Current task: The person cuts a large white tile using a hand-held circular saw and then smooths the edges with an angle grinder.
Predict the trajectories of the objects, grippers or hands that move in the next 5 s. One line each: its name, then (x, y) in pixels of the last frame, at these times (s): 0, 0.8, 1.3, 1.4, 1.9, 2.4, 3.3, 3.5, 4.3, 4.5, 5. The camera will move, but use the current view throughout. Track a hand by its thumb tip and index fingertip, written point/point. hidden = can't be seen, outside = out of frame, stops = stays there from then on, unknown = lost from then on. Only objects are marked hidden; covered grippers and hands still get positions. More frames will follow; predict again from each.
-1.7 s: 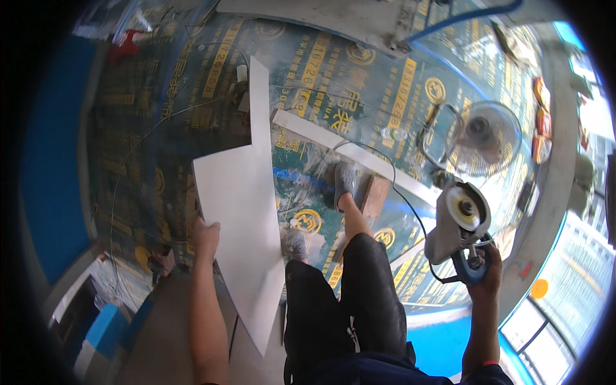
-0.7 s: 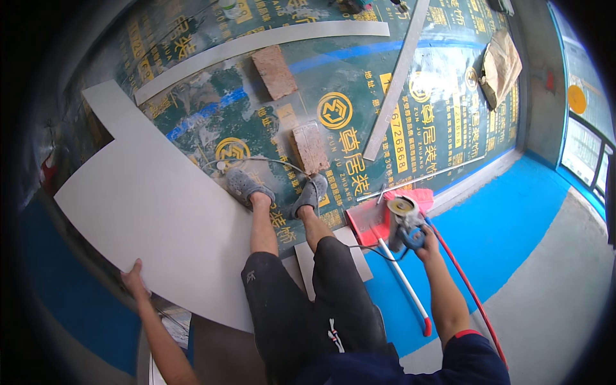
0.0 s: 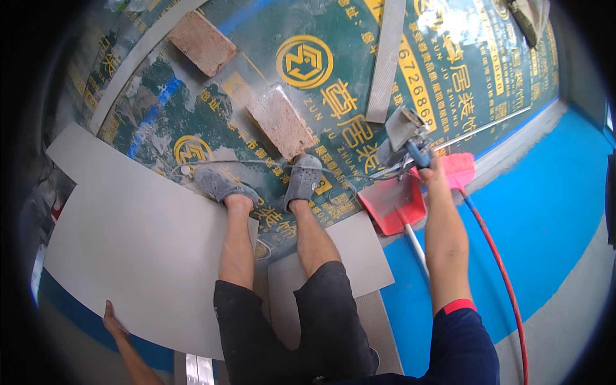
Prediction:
large white notched tile: (140, 250) (137, 246) (100, 251) (100, 265) (111, 253) (104, 256) (85, 316) (96, 301) (135, 174) (153, 154) (166, 156)
hand-held circular saw: (405, 141) (417, 136) stops
left hand: (107, 293)/(114, 291) (116, 298)/(115, 298) (192, 311)/(197, 305) (205, 325)/(209, 317) (244, 324)/(238, 312) (240, 322)/(243, 319) (201, 380)/(201, 369) (209, 381)/(204, 367) (151, 236)/(149, 229) (174, 226)/(171, 218) (182, 226)/(183, 219)
right hand: (443, 147)/(434, 145) (390, 196)/(392, 198) (267, 206)/(272, 197) (223, 229)/(230, 218) (206, 277)/(212, 271) (243, 294)/(250, 293) (240, 350)/(243, 347) (261, 334)/(261, 330) (348, 173)/(353, 176) (359, 153)/(364, 162) (373, 139)/(373, 151)

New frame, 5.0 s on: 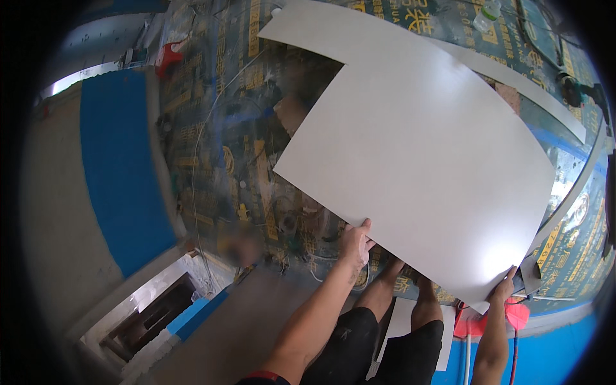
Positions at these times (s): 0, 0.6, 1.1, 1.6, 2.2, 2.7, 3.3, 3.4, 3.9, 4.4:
large white notched tile: (419, 159) (442, 177) (436, 181) (437, 181) (436, 175) (431, 166) (423, 161) stops
green angle grinder: (291, 239) (291, 239) (291, 239) (291, 239) (291, 239) (291, 239) (291, 239) (291, 239) (287, 234) (286, 278)
left hand: (372, 222)/(367, 215) (405, 269)/(403, 264) (412, 263)/(412, 259) (416, 258)/(415, 252) (429, 254)/(428, 251) (433, 248)/(434, 250) (343, 265)/(344, 270) (317, 266)/(313, 264) (305, 237)/(299, 234) (295, 287)/(319, 292)
right hand: (517, 268)/(503, 273) (541, 257)/(533, 265) (544, 252)/(542, 255) (497, 297)/(502, 294) (479, 289)/(479, 289) (460, 317)/(459, 313) (441, 333)/(453, 318) (435, 332)/(445, 318) (370, 324)/(380, 317) (317, 286)/(319, 283)

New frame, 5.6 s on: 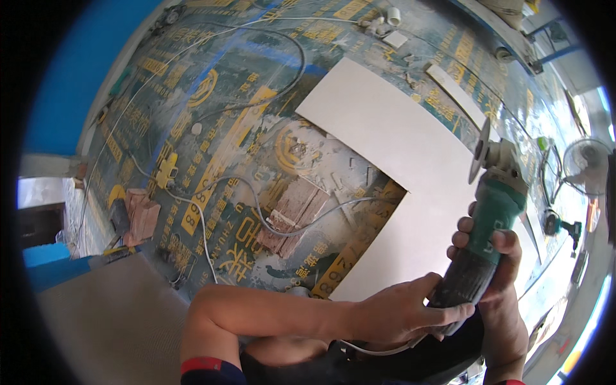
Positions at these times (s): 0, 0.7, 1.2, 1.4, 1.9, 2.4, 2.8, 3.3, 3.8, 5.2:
green angle grinder: (489, 226) (409, 250) (370, 300) (368, 304) (359, 313) (363, 310) (376, 297) (373, 296) (369, 296) (430, 225)
left hand: (440, 338)/(475, 315) (351, 335)/(354, 335) (346, 324)/(358, 315) (329, 332)/(344, 324) (311, 326)/(320, 328) (310, 325)/(318, 328) (307, 326)/(315, 330) (307, 329)/(315, 331) (307, 329)/(314, 332) (304, 329)/(309, 333)
right hand: (498, 233)/(473, 202) (417, 286)/(424, 251) (379, 326)/(389, 298) (377, 329)/(388, 303) (372, 331)/(381, 310) (374, 333)/(383, 309) (382, 324)/(393, 301) (384, 319)/(392, 299) (385, 317)/(393, 296) (434, 252)/(440, 226)

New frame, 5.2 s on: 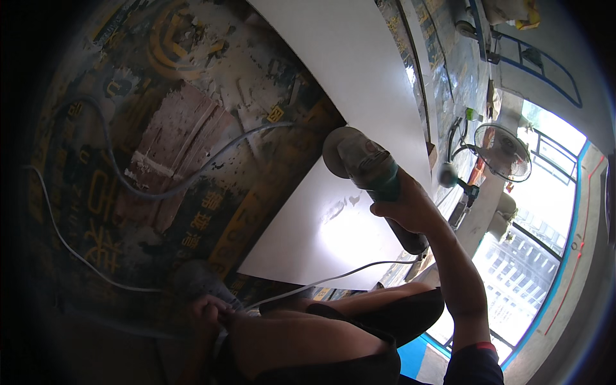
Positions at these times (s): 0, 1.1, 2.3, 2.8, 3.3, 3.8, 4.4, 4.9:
green angle grinder: (373, 173) (345, 209) (345, 213) (277, 278) (410, 178) (495, 146) (422, 105) (403, 89)
left hand: (213, 307)/(221, 310) (213, 308)/(222, 311) (219, 310)/(228, 310) (222, 309)/(228, 311) (233, 309)/(236, 304) (237, 324)/(236, 313) (289, 245)/(298, 219) (274, 214)/(274, 210)
right hand: (379, 208)/(381, 174) (361, 239)/(365, 208) (355, 253)/(370, 216) (298, 308)/(310, 273) (411, 223)/(422, 185) (493, 163)/(489, 141) (445, 127)/(438, 94) (433, 110)/(422, 82)

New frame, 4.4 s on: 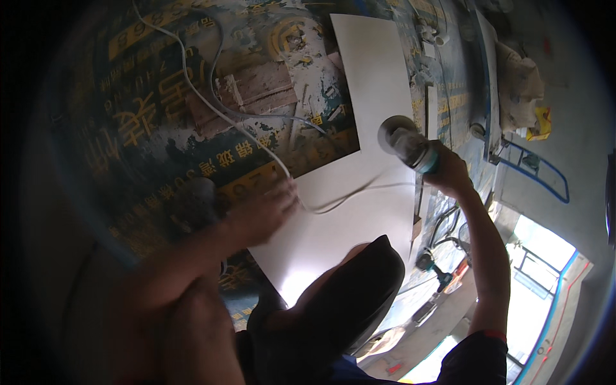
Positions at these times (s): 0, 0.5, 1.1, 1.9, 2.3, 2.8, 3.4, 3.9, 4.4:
green angle grinder: (416, 152) (405, 138) (396, 143) (394, 141) stops
left hand: (276, 218)/(295, 198) (279, 185)/(280, 183) (275, 238)/(277, 233) (284, 220)/(282, 209) (280, 216)/(282, 209) (281, 217)/(282, 208) (281, 220)/(281, 210) (283, 213)/(284, 198) (283, 214)/(283, 199)
right hand: (429, 172)/(429, 146) (423, 158)/(420, 136) (415, 155)/(412, 136) (416, 153)/(408, 132) (416, 152)/(409, 132) (415, 148)/(408, 128) stops

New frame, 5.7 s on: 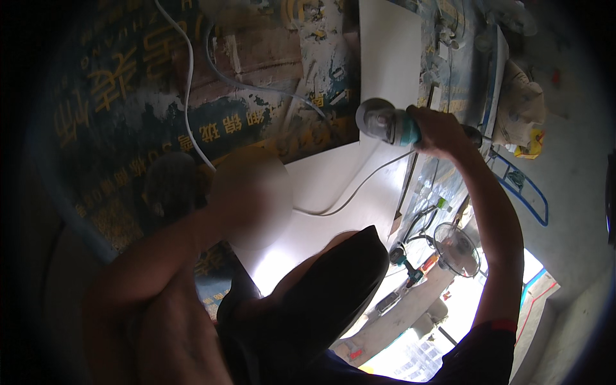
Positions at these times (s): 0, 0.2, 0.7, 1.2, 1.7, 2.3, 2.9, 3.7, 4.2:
green angle grinder: (398, 127) (405, 122) (404, 112) (405, 80) (404, 93) (402, 82) (405, 36) (402, 27) (402, 18)
left hand: (266, 198)/(270, 184) (268, 213)/(266, 209) (265, 214)/(264, 211) (275, 200)/(273, 190) (275, 202)/(274, 188) (268, 204)/(269, 195) (263, 218)/(264, 213) stops
right hand: (420, 139)/(414, 115) (427, 137)/(421, 112) (427, 127)/(419, 101) (428, 103)/(421, 78) (430, 110)/(420, 85) (428, 98)/(417, 72) (428, 59)/(421, 36) (428, 49)/(415, 24) (429, 40)/(418, 18)

